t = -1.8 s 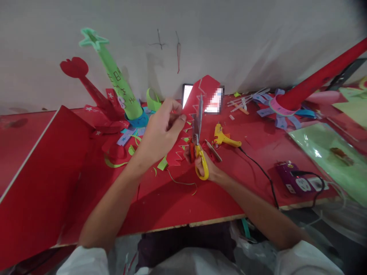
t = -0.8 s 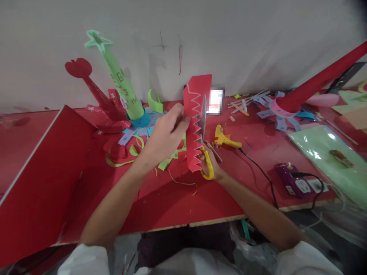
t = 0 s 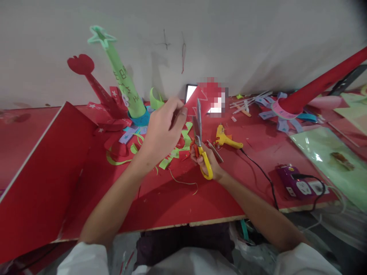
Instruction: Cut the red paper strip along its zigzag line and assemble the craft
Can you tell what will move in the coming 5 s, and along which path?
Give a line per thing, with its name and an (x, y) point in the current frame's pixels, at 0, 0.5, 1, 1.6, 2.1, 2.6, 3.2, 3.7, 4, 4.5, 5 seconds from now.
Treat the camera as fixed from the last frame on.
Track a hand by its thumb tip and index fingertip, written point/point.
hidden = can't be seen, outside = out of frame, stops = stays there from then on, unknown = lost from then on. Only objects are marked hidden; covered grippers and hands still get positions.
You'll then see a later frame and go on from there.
red paper strip with zigzag line: (192, 112) (190, 112) (189, 113) (186, 113) (186, 113) (186, 112) (185, 108) (168, 101) (166, 110) stops
yellow-handled scissors: (200, 144) (199, 143) (198, 143) (197, 143) (197, 142) (197, 142) (196, 144) (192, 147) stops
left hand: (186, 110)/(178, 120) (185, 110)/(178, 120) (188, 108)/(179, 120) (183, 107)/(178, 118) (182, 107)/(179, 119) (183, 107)/(179, 118) (184, 104)/(177, 117) (169, 94)/(157, 107) (171, 103)/(162, 112) (171, 107)/(160, 113) (168, 105)/(159, 112)
right hand: (198, 159)/(194, 155) (196, 159)/(193, 155) (197, 159)/(194, 157) (194, 157)/(196, 157) (193, 157)/(196, 157) (191, 157)/(196, 157) (194, 162)/(192, 158) (189, 162)/(191, 159) (186, 164)/(195, 160) stops

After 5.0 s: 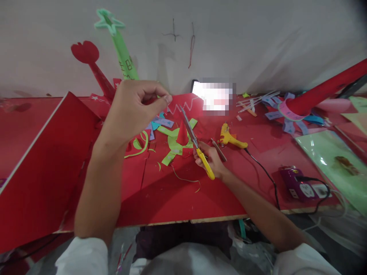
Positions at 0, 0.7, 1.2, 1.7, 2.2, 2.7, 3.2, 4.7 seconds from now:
red paper strip with zigzag line: (174, 105) (175, 103) (175, 103) (174, 104) (173, 105) (174, 104) (173, 105) (165, 81)
left hand: (177, 98)/(167, 105) (169, 99)/(169, 106) (169, 99)/(169, 108) (168, 100)/(168, 107) (168, 99)/(167, 108) (168, 100)/(168, 108) (167, 100)/(167, 107) (159, 83)/(154, 84)

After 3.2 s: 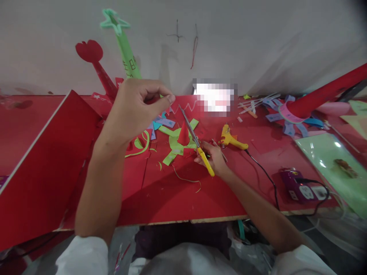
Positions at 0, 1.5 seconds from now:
red paper strip with zigzag line: (177, 105) (170, 81)
left hand: (171, 100)/(171, 107) (163, 83)/(159, 84)

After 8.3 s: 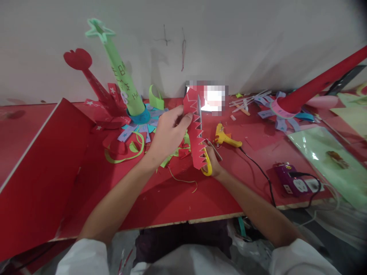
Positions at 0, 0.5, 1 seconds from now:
red paper strip with zigzag line: (195, 127) (187, 123) (182, 125)
left hand: (191, 115)/(183, 126) (186, 108)/(174, 122) (182, 112)/(172, 122)

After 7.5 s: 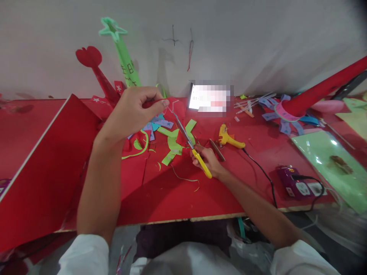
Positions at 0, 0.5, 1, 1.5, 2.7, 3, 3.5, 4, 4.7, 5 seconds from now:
left hand: (174, 102)/(155, 113) (172, 104)/(157, 114) (169, 105)/(154, 115) (168, 104)/(153, 115) (168, 104)/(154, 115) (167, 104)/(152, 116) (171, 103)/(150, 114) (171, 102)/(149, 114) (171, 102)/(149, 113) (169, 104)/(162, 112)

